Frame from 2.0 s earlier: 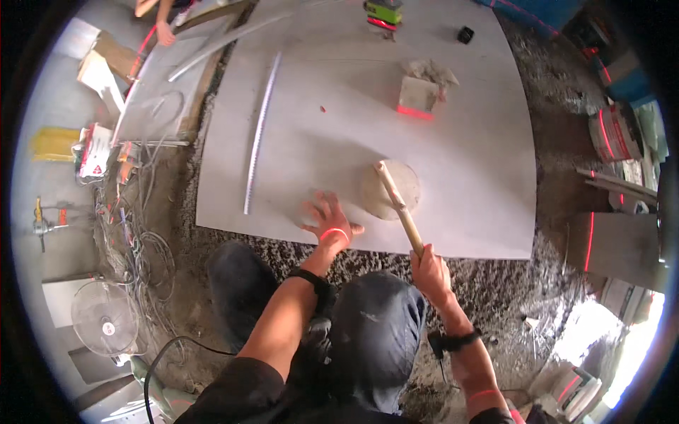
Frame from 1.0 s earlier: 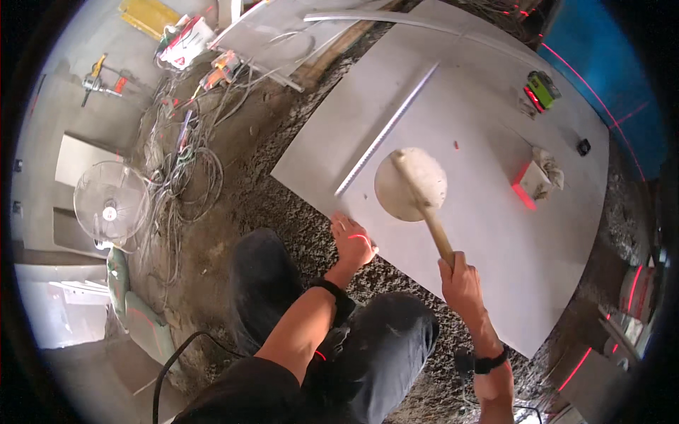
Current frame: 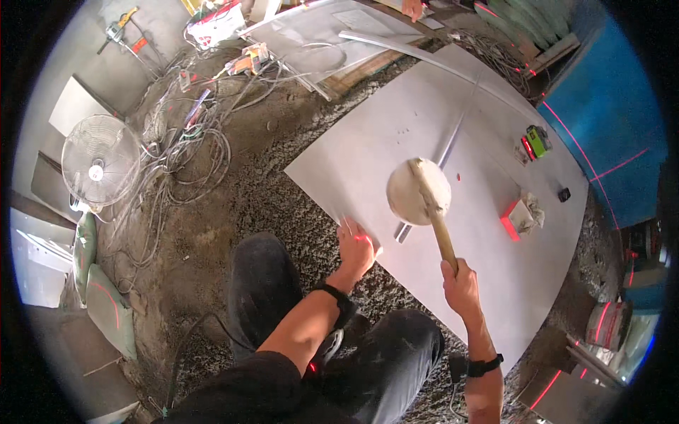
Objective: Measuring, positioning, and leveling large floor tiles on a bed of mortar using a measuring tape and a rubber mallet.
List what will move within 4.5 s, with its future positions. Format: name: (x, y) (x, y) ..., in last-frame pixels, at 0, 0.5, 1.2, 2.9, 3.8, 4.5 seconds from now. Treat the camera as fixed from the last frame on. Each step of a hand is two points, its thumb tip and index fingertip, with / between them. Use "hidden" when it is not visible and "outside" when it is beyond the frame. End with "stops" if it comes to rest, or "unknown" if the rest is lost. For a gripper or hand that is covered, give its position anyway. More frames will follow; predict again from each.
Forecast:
round-headed mallet with wooden handle: (428, 201) (367, 176) (483, 253) (508, 344) (506, 328) (514, 328)
measuring tape strip: (450, 146) (450, 146) (450, 146) (450, 146) (450, 146) (375, 69)
left hand: (379, 246)/(359, 221) (377, 254)/(360, 235) (363, 249)/(352, 227) (438, 137)/(442, 123) (409, 175)/(406, 160) (319, 139)/(316, 141)
right hand: (443, 263)/(449, 268) (393, 219)/(405, 222) (466, 306)/(467, 315) (492, 358)/(491, 363) (494, 342)/(487, 348) (496, 351)/(490, 356)

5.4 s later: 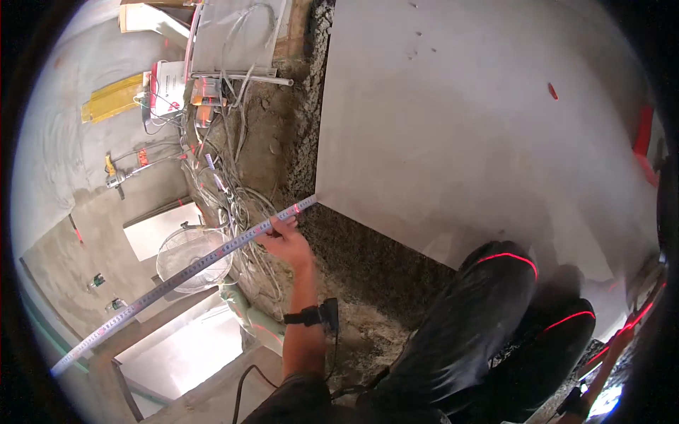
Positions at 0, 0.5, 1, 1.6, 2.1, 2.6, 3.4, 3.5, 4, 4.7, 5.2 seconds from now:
round-headed mallet with wooden handle: (643, 297) (638, 306) hidden hidden hidden (641, 279) hidden (639, 331) (646, 298) (613, 269) (613, 269)
measuring tape strip: (180, 278) (163, 263) (181, 242) (147, 224) (158, 240) (172, 273) (204, 260) (205, 258) (215, 244) hidden hidden
left hand: (274, 219)/(269, 221) (296, 219)/(296, 220) (284, 238)/(280, 232) (293, 235)/(283, 227) (288, 240)/(279, 234) (267, 221)/(264, 222) (277, 217)/(277, 221) (276, 218)/(277, 221) (281, 214)/(282, 217) (608, 337)/(623, 307) (510, 214)/(535, 161)
right hand: (628, 310)/(627, 311) (623, 326)/(631, 324) outside (568, 385)/(569, 388) unknown

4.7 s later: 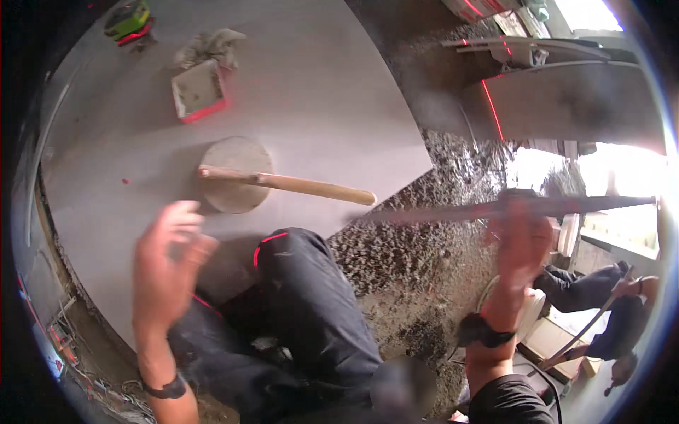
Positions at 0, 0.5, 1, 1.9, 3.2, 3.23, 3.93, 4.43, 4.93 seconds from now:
measuring tape strip: (499, 210) (513, 168) (476, 146) (490, 129) outside outside outside stops
left hand: (204, 246)/(192, 217) (180, 256)/(154, 218) (170, 260)/(149, 223) (169, 229)/(153, 206) (153, 101)/(144, 85) (153, 101)/(144, 86) (153, 99)/(143, 85) stops
right hand: (502, 204)/(482, 197) (512, 173)/(500, 177) (506, 167)/(496, 172) (507, 161)/(501, 159) outside outside outside outside outside

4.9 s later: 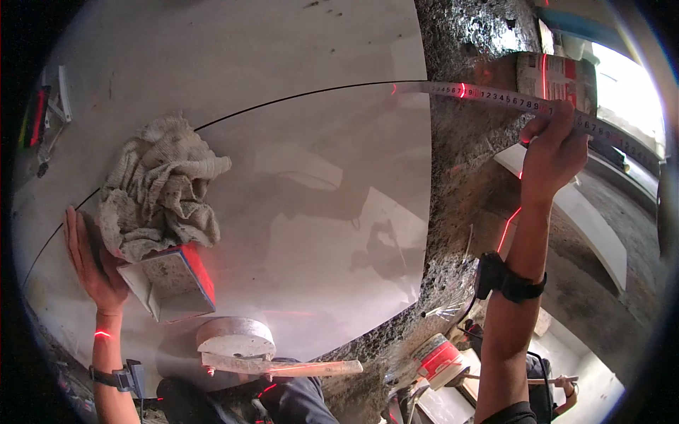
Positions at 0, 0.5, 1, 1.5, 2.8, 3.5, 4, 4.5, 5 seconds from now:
round-headed mallet with wooden handle: (250, 355) (250, 355) (250, 355) (250, 355) (339, 280) (352, 219) (336, 223) (357, 231) (369, 212)
measuring tape strip: (546, 108) (548, 107) (546, 149) (292, 143) (39, 269) stops
left hand: (104, 246)/(77, 211) (108, 246)/(80, 211) (109, 248)/(87, 216) (121, 388)/(97, 346) (388, 122)/(393, 76) (260, 165)/(248, 111) (256, 169)/(243, 112) (253, 172)/(239, 113) (252, 173)/(237, 114)
right hand: (564, 104)/(548, 110) (565, 102)/(544, 112) (530, 153)/(516, 150) (243, 418)/(249, 416) (333, 339)/(343, 340) (352, 295)/(358, 293) (334, 297)/(342, 296) (350, 299)/(357, 298) (359, 292)/(365, 291)

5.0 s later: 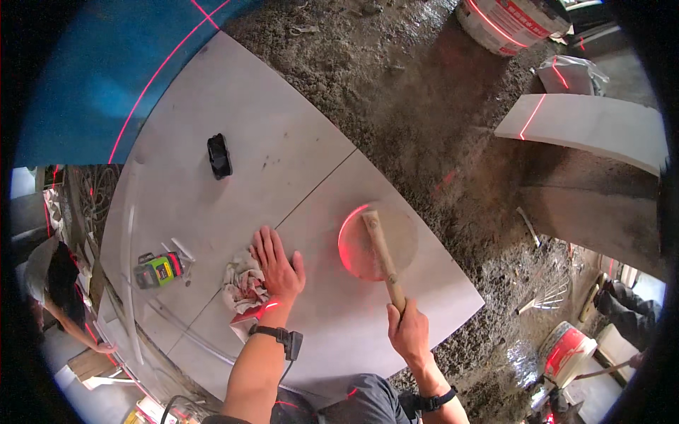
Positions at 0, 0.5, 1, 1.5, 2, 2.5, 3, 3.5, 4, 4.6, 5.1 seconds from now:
round-headed mallet with wooden handle: (381, 249) (382, 255) (382, 255) (382, 255) (382, 255) (382, 255) (393, 307) (399, 304) (404, 298) (385, 325) (376, 326)
crumpled rag: (244, 281) (244, 281) (244, 281) (244, 281) (244, 281) (244, 281) (258, 288) (323, 238) stops
small red and white cardboard box: (246, 321) (246, 321) (246, 321) (246, 321) (246, 321) (246, 321) (246, 321) (246, 321) (268, 325) (286, 336) (302, 315)
left hand: (298, 254)/(273, 230) (297, 253)/(272, 231) (299, 254)/(274, 232) (300, 252)/(276, 230) (300, 246)/(270, 228) (301, 244)/(264, 231) (254, 276)/(246, 263) (249, 262)/(248, 253) (233, 285)/(220, 275) (244, 335)/(234, 331) (197, 342)/(183, 339)
right hand: (389, 307)/(401, 306) (402, 279)/(409, 273) (371, 150)/(364, 139) (367, 141)/(371, 138) (368, 139)/(362, 130) (403, 261)/(416, 251) (407, 343)/(415, 335) (416, 343)/(423, 337) (419, 339)/(425, 333) (393, 351)/(396, 344) (274, 321)/(273, 316)

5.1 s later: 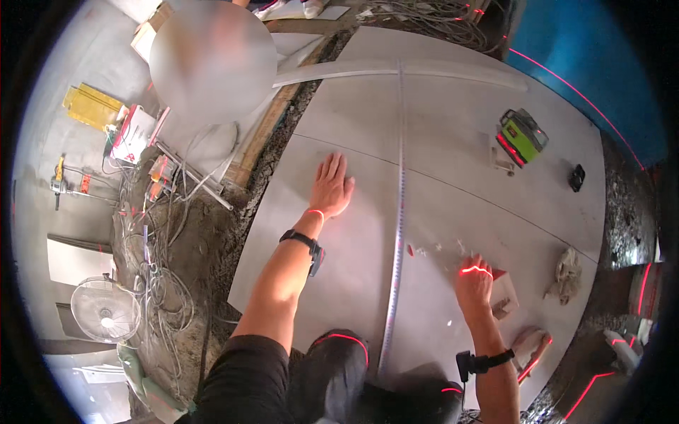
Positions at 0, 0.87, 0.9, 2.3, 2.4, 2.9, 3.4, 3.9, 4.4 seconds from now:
small white cross tile spacer: hidden (405, 218) (397, 210) (297, 137) stops
left hand: (351, 178)/(342, 156) (323, 154)/(310, 136) (322, 162)/(307, 144) (312, 205)/(296, 187) (313, 202)/(296, 184) (304, 198)/(293, 181) (294, 195)/(285, 179) (414, 202)/(423, 185) (483, 228)/(497, 204)
right hand: (467, 271)/(470, 267) (424, 230)/(428, 233) (411, 219)/(416, 223) (320, 162)/(330, 163) (378, 195)/(383, 193) (461, 252)/(461, 252) (525, 248)/(527, 244) (592, 261)/(593, 258) (587, 263)/(586, 260)

